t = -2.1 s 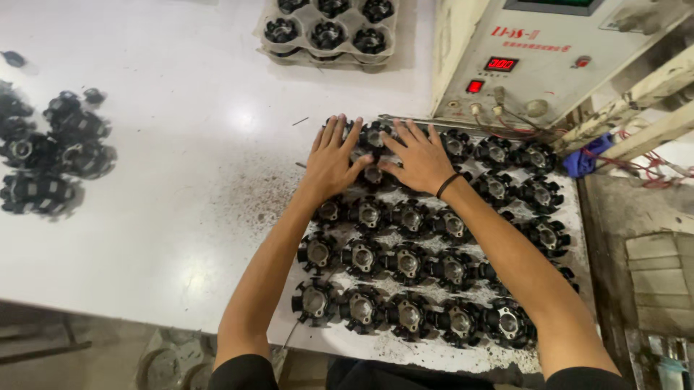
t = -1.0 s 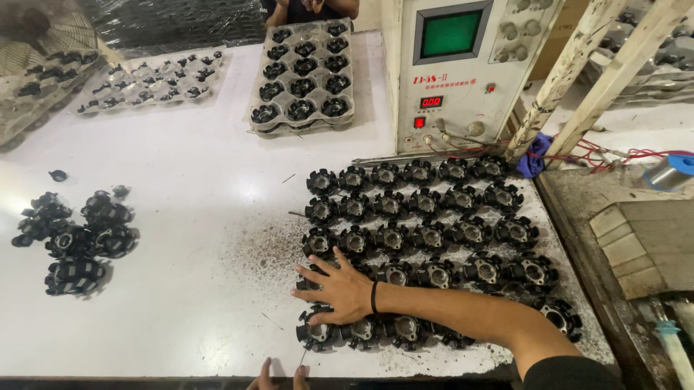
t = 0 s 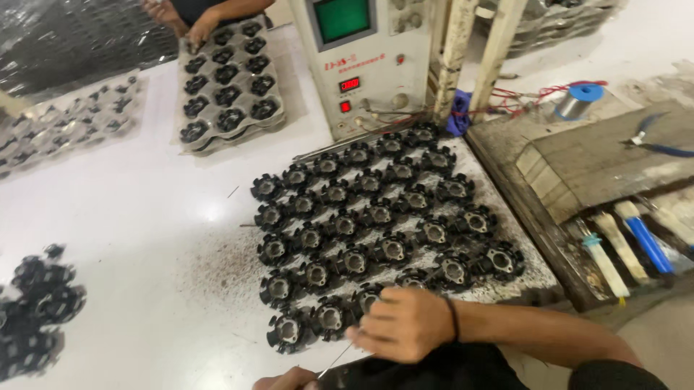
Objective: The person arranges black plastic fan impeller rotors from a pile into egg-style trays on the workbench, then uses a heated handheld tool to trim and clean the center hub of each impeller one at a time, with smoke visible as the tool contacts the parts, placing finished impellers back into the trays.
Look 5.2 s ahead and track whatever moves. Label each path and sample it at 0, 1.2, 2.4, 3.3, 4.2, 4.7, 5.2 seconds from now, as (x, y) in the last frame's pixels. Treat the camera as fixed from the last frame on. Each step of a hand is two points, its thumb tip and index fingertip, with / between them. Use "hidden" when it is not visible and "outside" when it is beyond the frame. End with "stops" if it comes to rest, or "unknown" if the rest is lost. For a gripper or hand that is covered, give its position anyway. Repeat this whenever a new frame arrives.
soldering iron with cream taped handle: (615, 238) (615, 238) (572, 302) (587, 325) (577, 293) (552, 267) (551, 243)
thin silver solder wire: (334, 362) (527, 347) (518, 309) hidden hidden (403, 344) (402, 333)
left hand: (322, 379)/(316, 382) (516, 354)/(521, 356) (509, 305)/(517, 296) (488, 305)/(494, 289) (463, 240)/(473, 226) (462, 263)/(470, 253) (464, 252)/(475, 241)
right hand: (374, 341)/(359, 332) (632, 261)/(650, 253) (610, 330)/(575, 300) (591, 341)/(590, 323) (589, 304)/(596, 289) (547, 269)/(551, 253) (544, 239)/(538, 229)

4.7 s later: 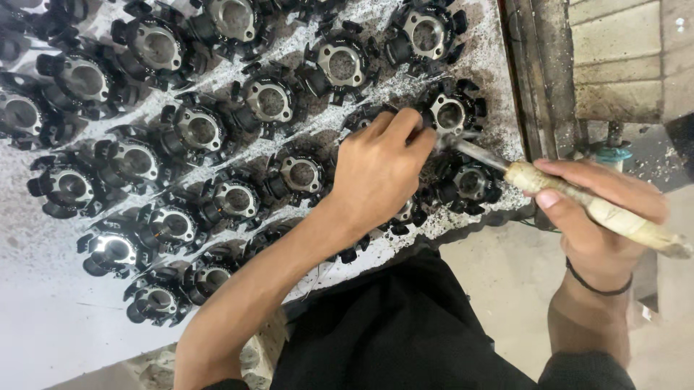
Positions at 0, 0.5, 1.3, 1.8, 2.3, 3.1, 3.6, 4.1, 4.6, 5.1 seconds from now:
soldering iron with cream taped handle: (548, 188) (570, 160) (539, 89) (532, 43) outside outside outside outside outside outside
thin silver solder wire: (321, 271) (318, 254) (315, 230) (326, 220) (316, 211) (302, 197) (301, 173) (302, 159) (303, 146) (306, 137)
left hand: (409, 153)/(425, 138) (418, 155)/(440, 141) (392, 71)/(404, 63) (401, 61)/(419, 34) unknown
right hand: (539, 189)/(555, 162) (564, 157)/(560, 131) (550, 93)/(563, 69) (525, 42)/(527, 10) outside outside outside outside outside outside

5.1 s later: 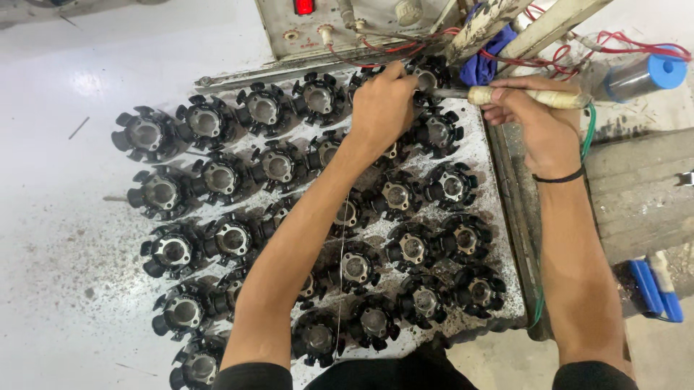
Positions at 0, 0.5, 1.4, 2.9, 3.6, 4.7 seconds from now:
soldering iron with cream taped handle: (496, 96) (491, 77) (440, 99) (458, 171) (450, 171) (472, 228)
thin silver solder wire: (344, 238) (342, 248) (329, 246) (327, 278) (328, 284) (314, 362)
left hand: (405, 93)/(411, 89) (414, 88)/(418, 79) (355, 111)/(362, 99) (355, 154)/(366, 147) (359, 162)/(370, 151) (362, 201)/(376, 188)
right hand: (502, 92)/(494, 83) (491, 72)/(488, 66) (437, 98)/(433, 88) (458, 170)/(455, 157) (448, 172)/(447, 157) (473, 227)/(469, 213)

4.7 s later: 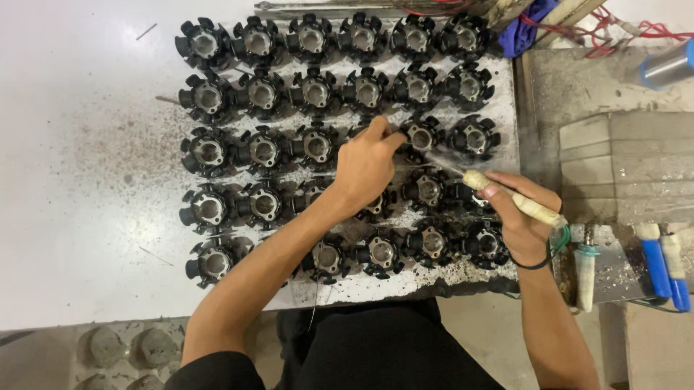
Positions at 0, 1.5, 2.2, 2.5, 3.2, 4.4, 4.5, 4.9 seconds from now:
soldering iron with cream taped handle: (490, 188) (490, 253) (488, 253) (481, 248) (489, 312) (482, 319) (485, 315) (454, 327)
thin silver solder wire: (317, 292) hidden hidden hidden hidden hidden hidden (268, 322)
left hand: (387, 150)/(403, 138) (391, 209)/(405, 195) (398, 213)/(409, 203) (402, 218)/(411, 207) (390, 261)/(412, 245) (409, 269)/(422, 254) (401, 264)/(414, 251) (352, 281)/(368, 261)
right hand: (491, 187)/(489, 174) (491, 254)/(492, 236) (485, 250)/(491, 234) (475, 245)/(483, 227) (487, 311)/(494, 294) (477, 316)/(486, 300) (485, 316)/(493, 299) (455, 330)/(460, 310)

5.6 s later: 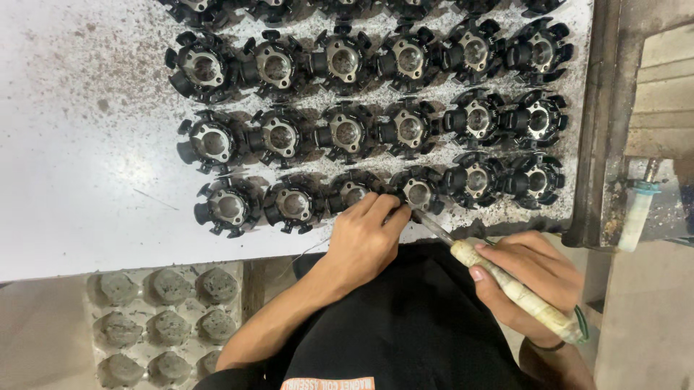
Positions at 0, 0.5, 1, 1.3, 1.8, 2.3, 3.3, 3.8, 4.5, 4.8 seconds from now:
soldering iron with cream taped handle: (485, 268) (517, 222) (494, 193) (486, 186) (514, 155) (500, 113) (529, 70) (507, 17) outside outside
thin silver solder wire: (309, 248) (377, 232) (310, 219) (312, 221) hidden hidden hidden (288, 252) (307, 201) (307, 197)
left hand: (391, 233)/(406, 210) (366, 218)/(379, 198) (382, 166)/(392, 147) (387, 170)/(396, 148) (377, 161)/(390, 138) (377, 93)/(386, 82) (389, 81)/(408, 56) outside (388, 12)/outside outside
right hand: (472, 266)/(482, 244) (522, 228)/(520, 216) (499, 199)/(502, 182) (485, 187)/(493, 168) (520, 156)/(514, 137) (508, 114)/(514, 101) (545, 65)/(534, 54) (520, 18)/(516, 3) outside outside

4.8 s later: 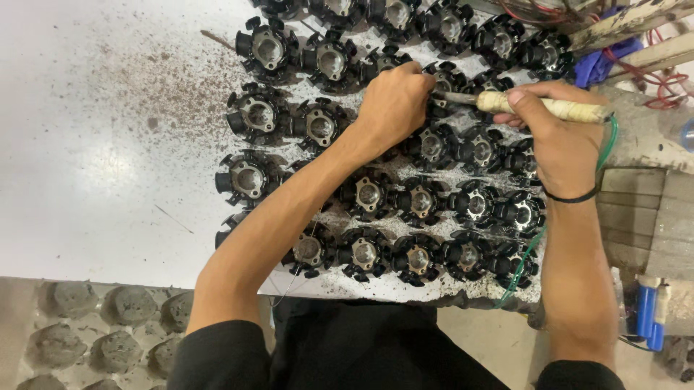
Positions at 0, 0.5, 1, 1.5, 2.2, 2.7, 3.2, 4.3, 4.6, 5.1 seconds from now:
soldering iron with cream taped handle: (507, 104) (524, 76) (516, 71) (521, 36) (467, 37) (469, 38) (469, 11) (468, 105) (468, 86) (480, 77)
thin silver solder wire: (310, 241) (320, 200) (324, 202) (328, 203) (302, 208) (310, 207) (313, 204) (304, 217) (304, 219) (299, 202)
left hand: (422, 92)/(425, 88) (431, 22)/(446, 9) (421, 48)/(424, 40) (425, 45)/(437, 35) (366, 35)/(376, 13) (370, 35)/(376, 22) (379, 22)/(383, 12) (362, 85)/(369, 79) (367, 88)/(372, 80) (360, 69)/(362, 67)
right hand: (520, 96)/(514, 96) (536, 76)/(532, 68) (524, 72)/(521, 61) (530, 26)/(521, 27) (475, 41)/(469, 28) (476, 34)/(470, 26) outside (473, 105)/(475, 94) (477, 76)/(474, 82) (493, 70)/(485, 72)

